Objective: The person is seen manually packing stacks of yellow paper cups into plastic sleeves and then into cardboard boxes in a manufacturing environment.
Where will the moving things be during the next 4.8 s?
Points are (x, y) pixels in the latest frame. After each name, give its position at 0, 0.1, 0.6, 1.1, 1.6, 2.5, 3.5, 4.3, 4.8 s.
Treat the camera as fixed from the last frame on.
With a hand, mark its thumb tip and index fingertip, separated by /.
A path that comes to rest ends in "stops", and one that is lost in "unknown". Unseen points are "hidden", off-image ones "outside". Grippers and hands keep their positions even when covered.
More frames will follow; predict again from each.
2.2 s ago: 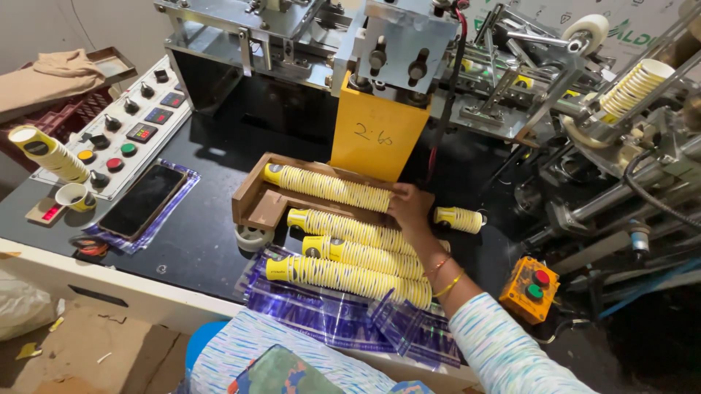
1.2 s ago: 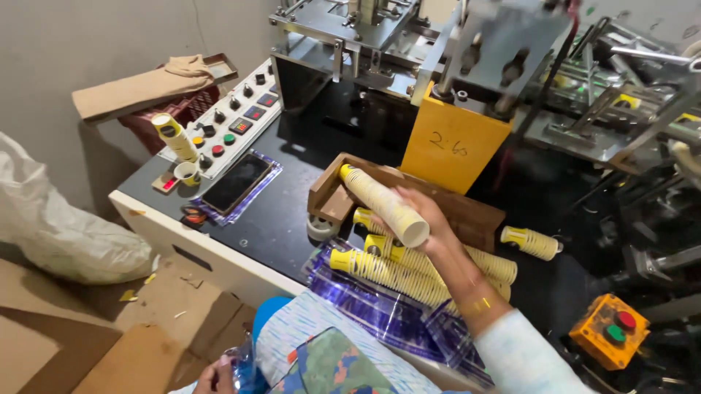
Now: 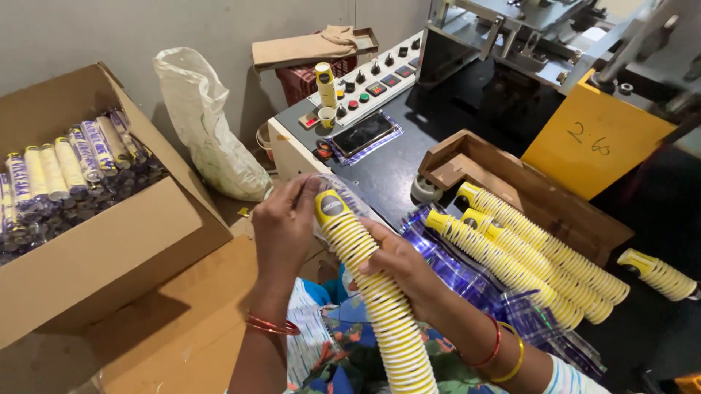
long stack of yellow paper cups: (375, 290) (378, 294) (353, 315) (312, 233) (368, 274) (418, 295) (348, 305) (342, 361) (353, 345)
clear plastic sleeve with purple print: (342, 192) (353, 198) (335, 286) (302, 225) (371, 277) (402, 290) (329, 301) (339, 356) (352, 339)
left hand: (317, 183)/(316, 181) (329, 193)/(330, 182) (374, 354)/(369, 350) (406, 302)/(399, 299) (436, 342)/(427, 331) (327, 287)/(338, 277) (352, 319)/(336, 300) (338, 357)/(356, 358) (355, 357)/(358, 342)
right hand: (366, 266)/(343, 225) (358, 271)/(347, 227) outside/(398, 335) (393, 303)/(391, 257) (405, 282)/(401, 278) (370, 219)/(361, 226) (362, 316)/(360, 314) (361, 323)/(355, 305) (371, 296)/(373, 275)

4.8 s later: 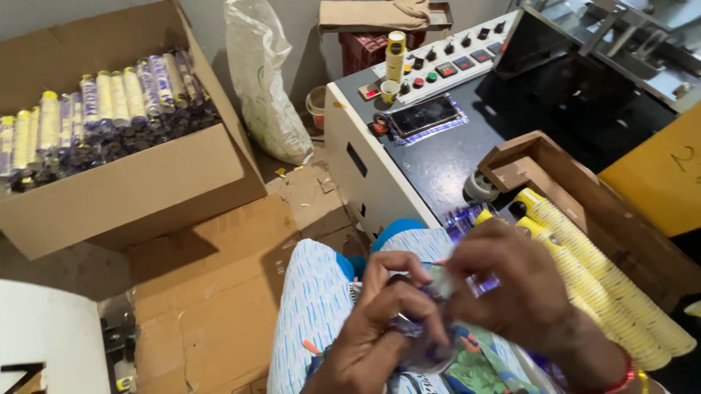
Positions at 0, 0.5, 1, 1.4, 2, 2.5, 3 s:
long stack of yellow paper cups: (422, 334) (207, 237) (6, 111) hidden hidden hidden hidden
clear plastic sleeve with purple print: (422, 328) (210, 249) (6, 111) hidden hidden hidden hidden
short stack of yellow paper cups: (694, 311) hidden hidden hidden outside outside (630, 188)
left hand: (417, 345)/(425, 332) (217, 280)/(180, 270) (273, 210)/(262, 204) (391, 257)/(389, 248) (380, 255)/(376, 251) (371, 260)/(366, 255) (371, 258)/(366, 254)

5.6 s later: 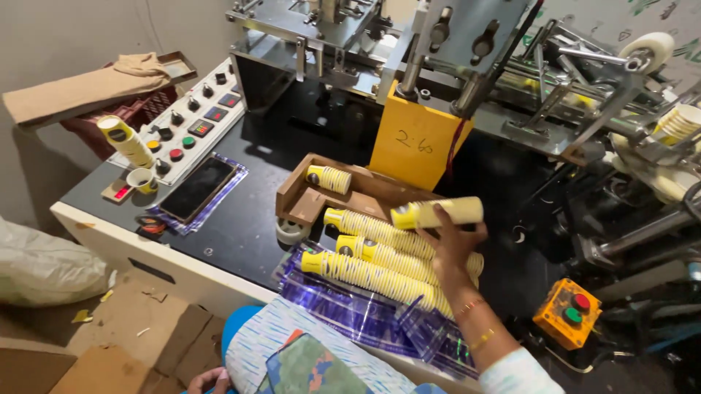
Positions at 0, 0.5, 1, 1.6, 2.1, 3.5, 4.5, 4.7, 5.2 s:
long stack of yellow paper cups: (438, 213) (351, 186) (349, 191) (349, 191) (349, 191) (369, 199) (360, 202) stops
short stack of yellow paper cups: hidden hidden (428, 301) (420, 297) (443, 235) (434, 221) (444, 231) stops
clear plastic sleeve with purple print: hidden hidden hidden hidden (388, 318) (388, 318) (394, 325) (377, 340) (367, 334)
left hand: (225, 369)/(219, 369) (225, 369)/(220, 368) (224, 373)/(220, 372) (220, 374)/(216, 371) (218, 374)/(214, 372) (219, 377)/(216, 376) (247, 350)/(244, 340) (345, 336)/(343, 303) (339, 325)/(308, 348)
right hand: (439, 208)/(472, 212) (389, 199)/(382, 205) (435, 322)/(438, 288) (443, 321)/(443, 287) (461, 265)/(467, 231) (422, 227)/(429, 212) (374, 315)/(386, 308) (372, 333)/(375, 323) (382, 291)/(381, 281)

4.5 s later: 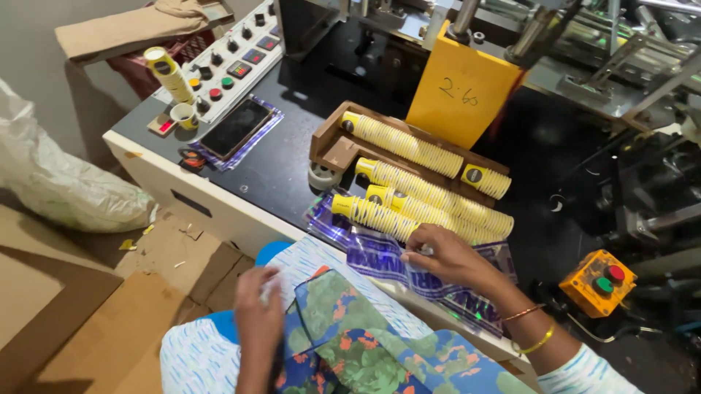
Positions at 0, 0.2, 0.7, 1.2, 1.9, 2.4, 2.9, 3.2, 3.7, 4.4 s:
clear plastic sleeve with purple print: (422, 268) (406, 276) (397, 269) (424, 232) (473, 186) (492, 158) (480, 164) (474, 176) (374, 268) (376, 289)
clear plastic sleeve with purple print: hidden hidden hidden (314, 298) (329, 282) (345, 260) stops
left hand: (279, 281)/(277, 271) (374, 271)/(374, 240) (369, 262)/(338, 280) (445, 290)/(410, 227) (368, 264)/(375, 264) (342, 262)/(350, 261) (311, 258)/(322, 268) (303, 259)/(312, 265) (346, 274)/(353, 262) (361, 299)/(360, 299)
right hand: (402, 259)/(414, 254) (400, 271)/(404, 263) (413, 232)/(414, 222) (459, 186)/(462, 174) (593, 126)/(607, 114) (629, 124)/(621, 132) (603, 129)/(613, 133) (634, 139)/(631, 139) (376, 309)/(375, 300) (374, 276)/(373, 271)

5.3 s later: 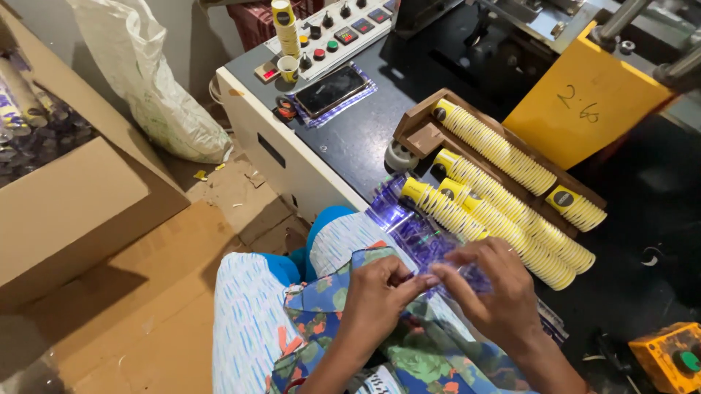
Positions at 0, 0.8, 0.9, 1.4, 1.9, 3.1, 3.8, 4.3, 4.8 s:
long stack of yellow paper cups: (494, 147) (494, 147) (494, 147) (496, 145) (485, 137) (376, 317) (374, 293) (321, 320) (314, 327)
clear plastic sleeve with purple print: (444, 274) (406, 285) (395, 270) (274, 246) (323, 281) (323, 189) (377, 260) (336, 313) (359, 325)
left hand: (429, 281)/(407, 290) (383, 246)/(385, 241) (364, 237)/(366, 235) (230, 229)/(229, 223) (301, 247)/(299, 244) (320, 199)/(318, 193) (383, 377)/(380, 374) (421, 386)/(416, 379) (360, 334)/(350, 281)
right hand: (433, 270)/(448, 255) (419, 334)/(428, 331) (442, 283)/(449, 277) (525, 188)/(541, 162) (485, 102)/(453, 114) (361, 224)/(341, 210) (458, 339)/(453, 331) (402, 345)/(387, 308) (382, 329)/(392, 345)

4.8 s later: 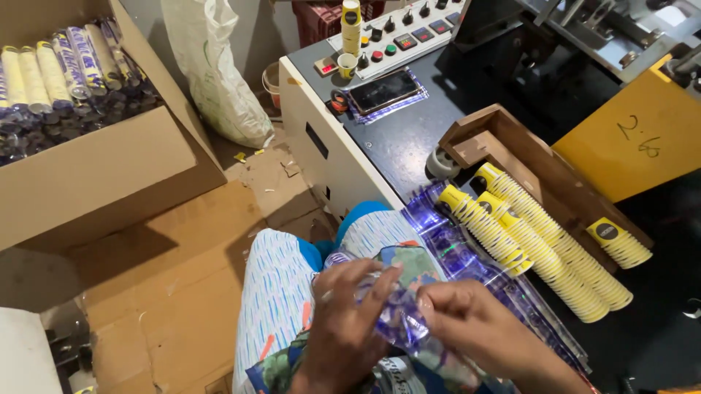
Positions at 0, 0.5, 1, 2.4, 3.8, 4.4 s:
long stack of yellow paper cups: (372, 295) (407, 288) (447, 199) (393, 300) hidden hidden
clear plastic sleeve with purple print: (396, 312) (376, 278) (429, 203) (411, 274) hidden hidden
left hand: (395, 321)/(397, 268) (329, 243)/(365, 227) (343, 237)/(341, 219) (394, 331)/(398, 288) (355, 244)/(347, 237) (350, 243)/(341, 243)
right hand: (419, 320)/(425, 337) (484, 196)/(458, 210) (365, 273)/(374, 269) (446, 211)/(457, 202) (632, 288)/(665, 308) (521, 272)/(528, 267)

